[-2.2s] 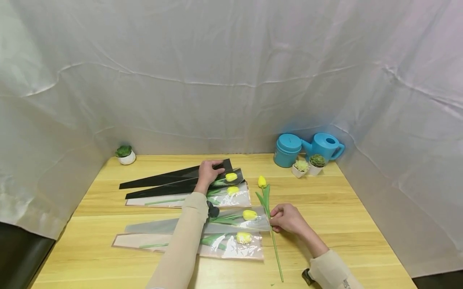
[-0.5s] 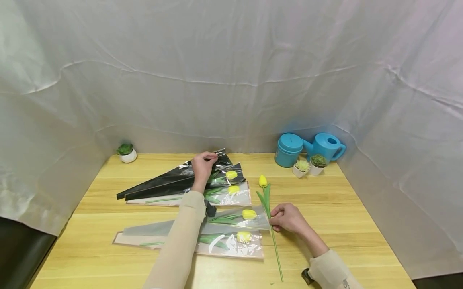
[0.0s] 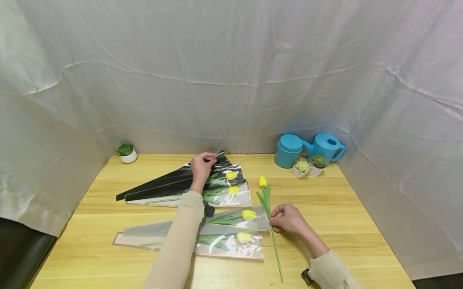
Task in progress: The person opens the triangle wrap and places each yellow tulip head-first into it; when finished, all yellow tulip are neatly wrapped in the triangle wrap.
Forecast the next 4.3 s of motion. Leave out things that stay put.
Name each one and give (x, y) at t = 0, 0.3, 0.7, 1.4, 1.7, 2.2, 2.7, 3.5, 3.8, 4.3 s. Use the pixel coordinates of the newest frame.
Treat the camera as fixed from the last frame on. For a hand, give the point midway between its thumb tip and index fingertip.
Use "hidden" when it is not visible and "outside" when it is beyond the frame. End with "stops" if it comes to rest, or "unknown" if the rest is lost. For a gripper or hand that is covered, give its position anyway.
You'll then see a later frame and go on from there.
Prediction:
yellow tulip: (269, 217) (269, 217) (269, 217) (271, 218) (273, 213) (276, 205) (275, 200) (279, 191) (281, 184) (285, 176)
left hand: (218, 157) (216, 155) (214, 155) (215, 152) (213, 151) (213, 152) (210, 149) (207, 146) (219, 157) (224, 161)
right hand: (272, 221) (272, 220) (272, 220) (273, 221) (276, 215) (277, 209) (275, 202) (280, 191) (281, 185) (285, 178)

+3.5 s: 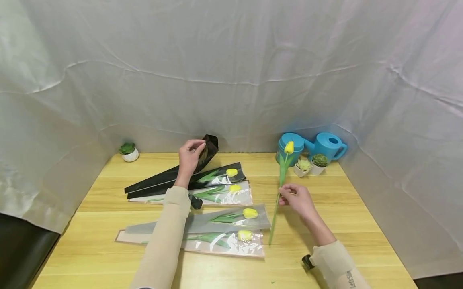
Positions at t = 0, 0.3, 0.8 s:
yellow tulip: (280, 189) (282, 183) (286, 174)
black triangle wrap: (178, 171) (186, 166) (191, 169)
left hand: (208, 144) (220, 155) (225, 160)
right hand: (281, 189) (282, 184) (286, 176)

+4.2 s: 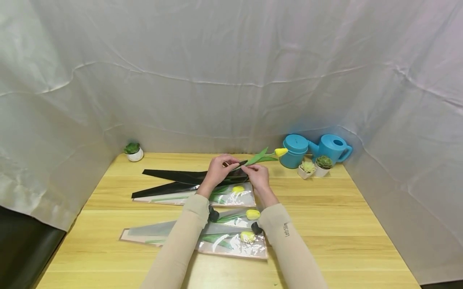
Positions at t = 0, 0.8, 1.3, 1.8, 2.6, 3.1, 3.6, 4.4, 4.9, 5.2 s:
yellow tulip: (247, 163) (245, 177) (244, 178) (243, 178) (244, 178) (244, 178) (244, 177) (240, 174) (232, 174) (228, 174)
left hand: (241, 163) (242, 173) (242, 176) (241, 176) (241, 175) (240, 174) (239, 171) (240, 167) (242, 166) (244, 167)
right hand: (244, 167) (268, 167) (274, 174) (273, 176) (274, 178) (275, 178) (276, 177) (270, 173) (261, 172) (256, 173)

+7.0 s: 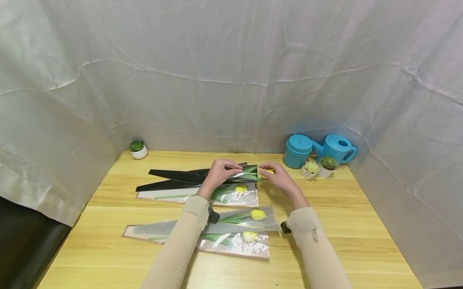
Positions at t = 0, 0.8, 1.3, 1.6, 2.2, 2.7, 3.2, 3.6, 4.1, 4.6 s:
yellow tulip: (232, 174) (229, 172) (225, 173) (223, 173) (221, 173) stops

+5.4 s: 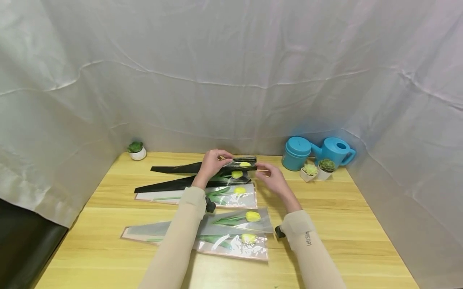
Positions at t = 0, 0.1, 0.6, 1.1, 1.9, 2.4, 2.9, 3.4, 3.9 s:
left hand: (234, 158) (232, 157) (228, 160) (222, 165) (219, 174) (217, 198) (205, 221) (200, 216) (198, 217)
right hand: (257, 169) (257, 169) (262, 172) (266, 177) (270, 181) (273, 183) (276, 183) (278, 185) (283, 186)

